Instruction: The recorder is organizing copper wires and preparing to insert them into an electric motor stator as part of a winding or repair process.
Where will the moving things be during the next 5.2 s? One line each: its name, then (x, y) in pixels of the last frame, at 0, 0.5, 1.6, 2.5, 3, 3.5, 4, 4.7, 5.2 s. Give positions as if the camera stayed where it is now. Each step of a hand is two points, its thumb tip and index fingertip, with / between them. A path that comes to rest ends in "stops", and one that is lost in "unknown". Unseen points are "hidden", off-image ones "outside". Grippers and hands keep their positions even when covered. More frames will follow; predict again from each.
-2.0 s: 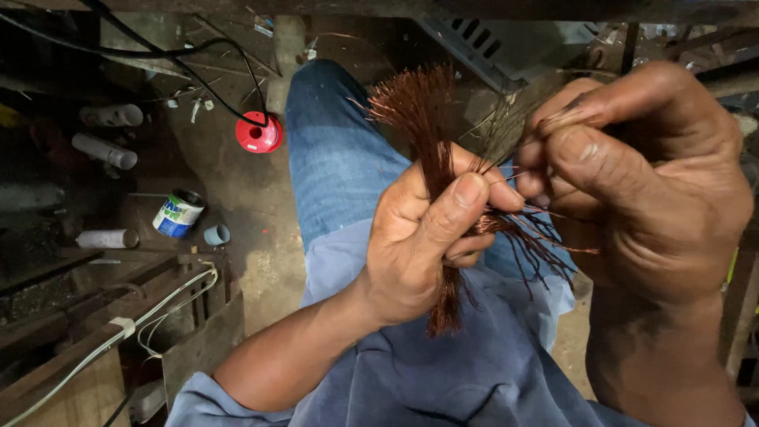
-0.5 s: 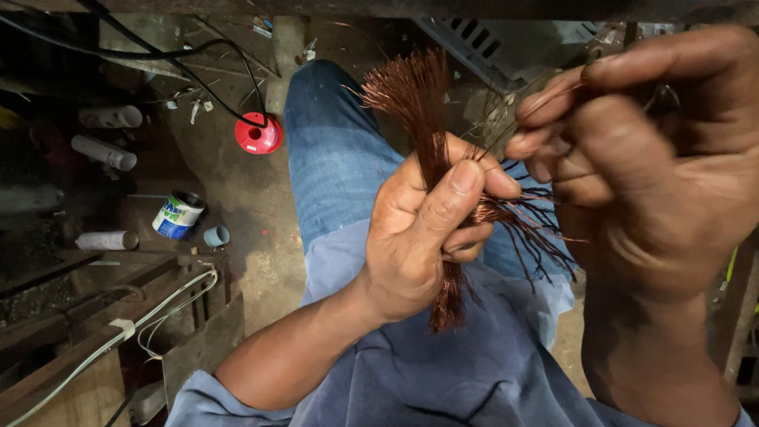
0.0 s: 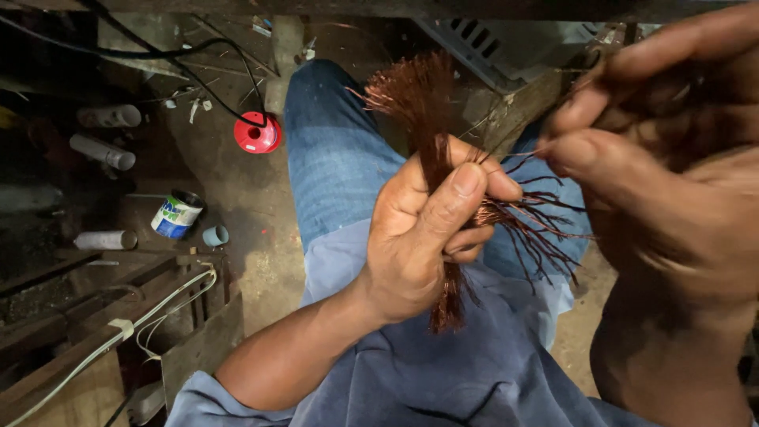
bundle of copper wires: (439, 176) (441, 178) (440, 177) (442, 177) (449, 177) (453, 178) (456, 175) (456, 172) (447, 169)
left hand: (464, 173)/(501, 188) (469, 180)/(499, 190) (468, 177)/(499, 189) (469, 173)/(504, 186) (477, 177)/(514, 189) (482, 177)/(516, 189) (485, 176)/(517, 190) (487, 174)/(515, 187) (479, 172)/(497, 150)
right hand: (574, 139)/(646, 50) (589, 115)/(638, 60) (577, 117)/(644, 62) (574, 122)/(633, 89) (549, 130)/(576, 102) (549, 118)/(568, 93) (546, 120)/(565, 86) (560, 124)/(587, 99) (556, 148)/(592, 123)

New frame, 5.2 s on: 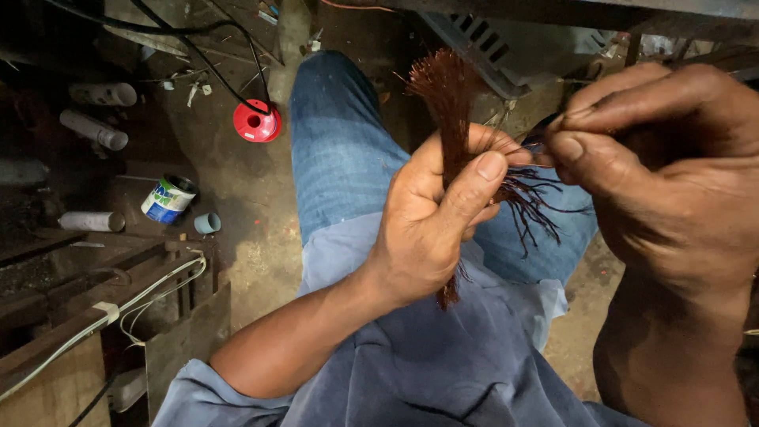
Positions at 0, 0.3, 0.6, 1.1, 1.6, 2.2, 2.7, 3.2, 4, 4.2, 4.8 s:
bundle of copper wires: (455, 164) (453, 165) (444, 164) (444, 161) (447, 161) (468, 160) (463, 173) (452, 180) (448, 195) (441, 184) (451, 198)
left hand: (488, 166)/(507, 145) (495, 164)/(523, 121) (491, 173)/(503, 138) (480, 159)/(487, 147) (488, 160)/(488, 154) (511, 167)/(501, 155) (509, 180)/(495, 174) (499, 190)/(493, 189) (496, 202)/(507, 184) (489, 192)/(494, 183) (496, 212)/(501, 208)
right hand: (566, 144)/(604, 119) (566, 151)/(606, 126) (565, 150)/(602, 129) (566, 136)/(604, 113) (517, 150)/(517, 148) (538, 160)/(547, 167) (528, 182)/(543, 176) (519, 195)/(534, 192) (536, 192)/(529, 220) (505, 198)/(531, 181) (512, 218)/(527, 213)

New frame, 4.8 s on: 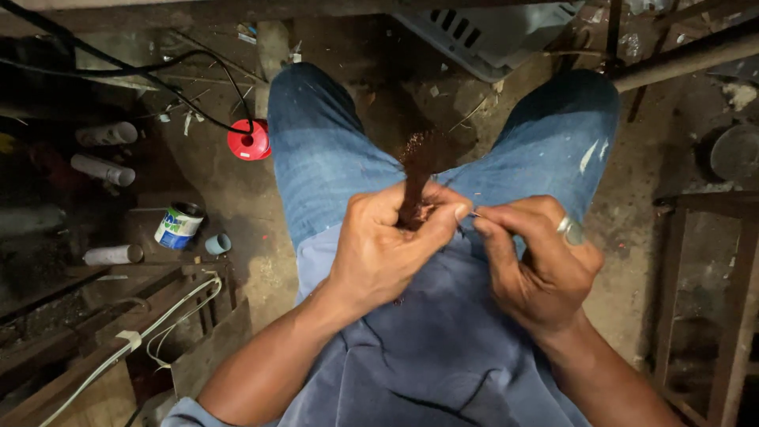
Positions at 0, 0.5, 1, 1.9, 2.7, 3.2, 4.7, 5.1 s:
bundle of copper wires: (413, 208) (403, 202) (407, 207) (421, 190) (415, 191) (418, 192) (420, 201) (404, 188)
left hand: (455, 217)/(460, 212) (451, 210)/(454, 209) (459, 219)/(460, 220) (443, 205)/(459, 197) (435, 199)/(456, 205) (439, 203)/(462, 192) (448, 212)/(458, 192) (427, 198)/(460, 201)
right hand: (476, 218)/(489, 211) (479, 207)/(493, 212) (478, 230)/(501, 214) (449, 212)/(452, 170) (476, 170)/(480, 165) (495, 160)/(495, 147) (474, 184)/(514, 90) (642, 91)/(588, 50)

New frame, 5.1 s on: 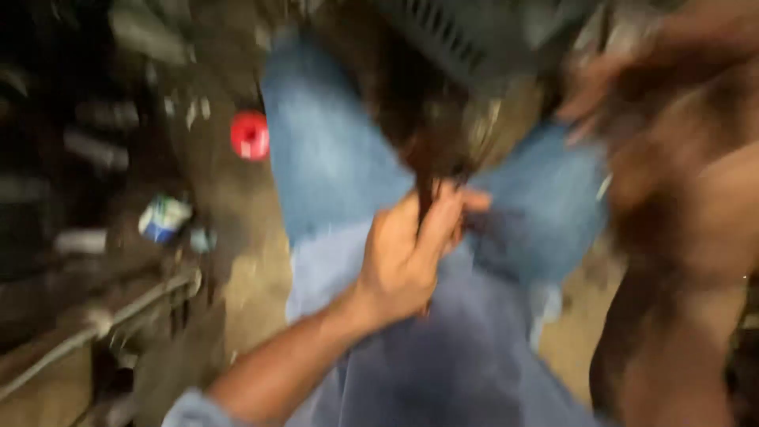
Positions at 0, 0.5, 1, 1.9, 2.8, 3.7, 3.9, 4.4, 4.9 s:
bundle of copper wires: (427, 196) (436, 210) (418, 200) (419, 206) (456, 214) (441, 211) (442, 211) (445, 212) (449, 207)
left hand: (450, 205)/(480, 212) (456, 229)/(482, 227) (443, 207)/(466, 189) (445, 213)/(461, 207) (486, 221)/(484, 206) (469, 216)/(487, 212) (471, 220)/(492, 213) (467, 221)/(491, 213) (463, 219)/(462, 210)
right hand: (658, 117)/(605, 80) (656, 94)/(640, 77) (471, 211)/(490, 182) (463, 205)/(466, 200) (504, 206)/(509, 195) (500, 222)/(512, 175) (503, 231)/(506, 186) (516, 222)/(527, 203) (503, 217)/(513, 185)

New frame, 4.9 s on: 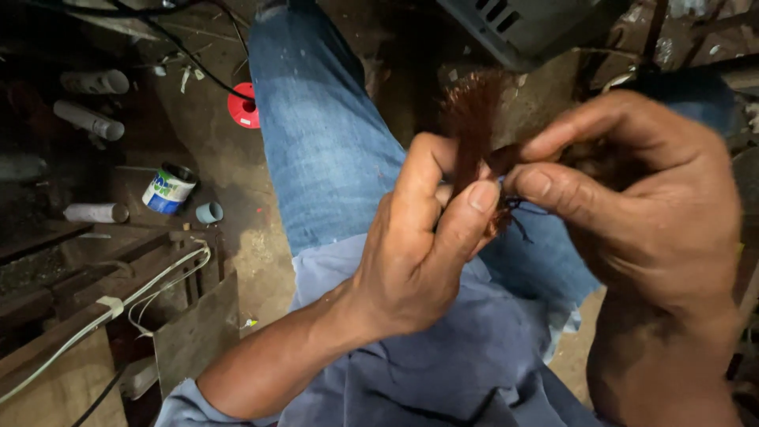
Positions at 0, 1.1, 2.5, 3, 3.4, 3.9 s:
left hand: (485, 191)/(483, 180) (487, 196)/(491, 181) (497, 198)/(486, 179) (490, 195)/(486, 180) (488, 198)/(486, 183) (494, 205)/(490, 188)
right hand: (529, 190)/(544, 151) (549, 184)/(548, 163) (528, 182)/(539, 169) (542, 191)/(560, 159) (530, 190)/(557, 172) (534, 181)/(552, 170)

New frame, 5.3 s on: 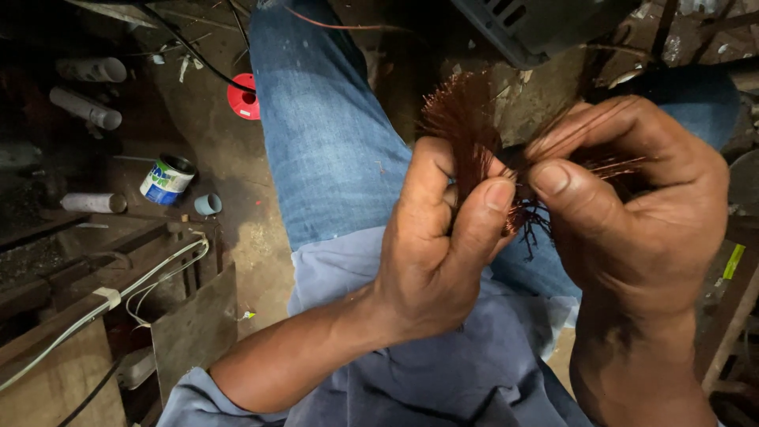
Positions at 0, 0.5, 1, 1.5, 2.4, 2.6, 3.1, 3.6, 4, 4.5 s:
left hand: (502, 195)/(495, 182) (502, 197)/(502, 180) (497, 194)/(496, 181) (498, 191)/(513, 171) (485, 171)/(497, 154) (495, 179)/(499, 171) (496, 178)/(501, 176) (502, 174)/(506, 165) (522, 197)/(515, 162) (510, 187)/(507, 184)
right hand: (545, 178)/(559, 152) (548, 175)/(564, 153) (549, 172)/(560, 150) (547, 172)/(562, 150) (548, 164)/(570, 141) (558, 165)/(584, 136) (584, 171)/(618, 136) (532, 167)/(530, 171) (533, 173)/(555, 178) (537, 184)/(550, 176)

